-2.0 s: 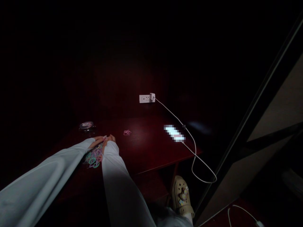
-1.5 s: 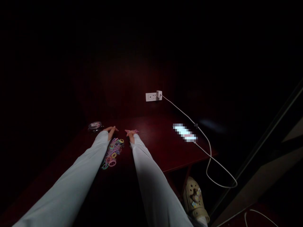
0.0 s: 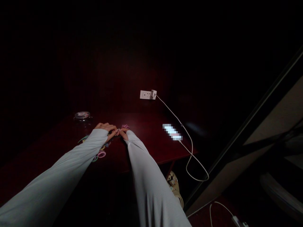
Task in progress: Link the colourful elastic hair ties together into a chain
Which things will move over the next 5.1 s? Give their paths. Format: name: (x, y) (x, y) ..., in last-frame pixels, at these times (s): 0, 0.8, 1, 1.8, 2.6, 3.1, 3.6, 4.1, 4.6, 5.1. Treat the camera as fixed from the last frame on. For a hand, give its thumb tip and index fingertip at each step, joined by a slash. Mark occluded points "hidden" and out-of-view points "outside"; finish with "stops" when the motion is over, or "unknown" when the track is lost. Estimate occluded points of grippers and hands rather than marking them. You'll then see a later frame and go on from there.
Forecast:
single pink hair tie: (118, 131) (118, 132) (122, 132) (122, 127) (146, 116) (131, 123) hidden hidden hidden hidden
left hand: (116, 130)/(116, 133) (116, 130)/(116, 132) (117, 131)/(116, 134) (117, 129)/(115, 132) (101, 115)/(102, 124) (101, 116)/(102, 124) (68, 110)/(80, 119) (52, 117)/(69, 120) (64, 107)/(79, 115) (89, 113)/(92, 122)
right hand: (116, 128)/(114, 134) (116, 128)/(117, 134) (120, 127)/(120, 133) (127, 124)/(126, 127) (149, 115)/(147, 117) (131, 121)/(130, 125) (117, 131)/(116, 130) (99, 151)/(100, 132) (96, 147)/(97, 144) (97, 143)/(99, 141)

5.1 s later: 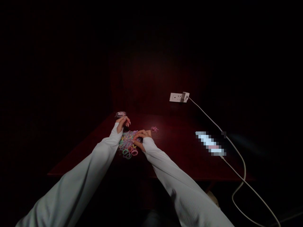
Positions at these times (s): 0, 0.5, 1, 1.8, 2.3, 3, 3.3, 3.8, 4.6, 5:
single pink hair tie: hidden hidden hidden (137, 134) (135, 133) (148, 130) (149, 131) hidden hidden hidden
left hand: (127, 115)/(128, 123) (138, 126)/(136, 130) (141, 129)/(134, 133) (141, 127)/(133, 131) (138, 124)/(133, 129) (141, 130)/(139, 129) (144, 141)/(145, 138) (138, 131)/(139, 131) (126, 119)/(137, 129) (124, 117)/(133, 127)
right hand: (131, 142)/(132, 141) (136, 134)/(136, 134) (135, 134)/(136, 134) (135, 135)/(135, 136) (133, 137)/(134, 134) (149, 126)/(146, 131) (150, 126)/(147, 132) (144, 128)/(141, 134) (127, 140)/(128, 148) (127, 141)/(131, 146)

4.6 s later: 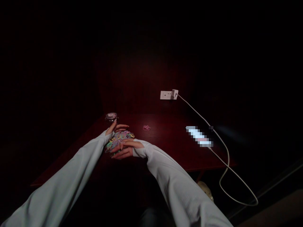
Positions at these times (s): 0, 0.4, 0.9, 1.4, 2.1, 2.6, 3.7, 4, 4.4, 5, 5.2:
left hand: (116, 119)/(129, 129) (114, 117)/(125, 127) (108, 114)/(115, 124) (131, 130)/(135, 130) (132, 127)/(131, 129) (145, 125)/(145, 127) (144, 126)/(145, 129) (144, 127)/(145, 130) (144, 128)/(145, 131) stops
right hand: (117, 141)/(119, 148) (118, 141)/(122, 146) (119, 141)/(122, 145) (131, 134)/(131, 137) (138, 125)/(137, 132) (148, 123)/(148, 130) (148, 123)/(149, 131) (147, 125)/(148, 133) stops

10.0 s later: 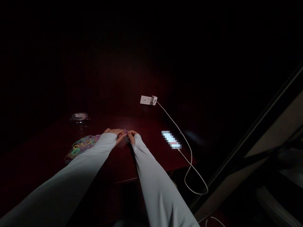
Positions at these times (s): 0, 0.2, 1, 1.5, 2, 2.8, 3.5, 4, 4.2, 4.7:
right hand: (125, 130)/(128, 136) (126, 130)/(128, 136) (126, 131)/(127, 136) (126, 130)/(127, 136) (125, 131)/(126, 136) (133, 125)/(130, 131) (124, 132)/(125, 137) (123, 130)/(125, 136) (123, 129)/(124, 136) (126, 129)/(125, 136)

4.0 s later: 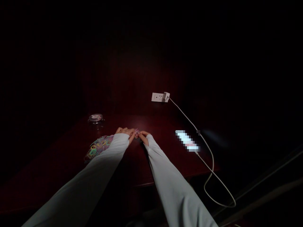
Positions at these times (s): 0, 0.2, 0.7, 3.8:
left hand: (134, 134)/(133, 137) (134, 133)/(133, 137) (136, 133)/(136, 135) (134, 126)/(136, 129)
right hand: (135, 132)/(137, 138) (135, 131)/(136, 138) (137, 130)/(137, 137) (139, 126)/(139, 131)

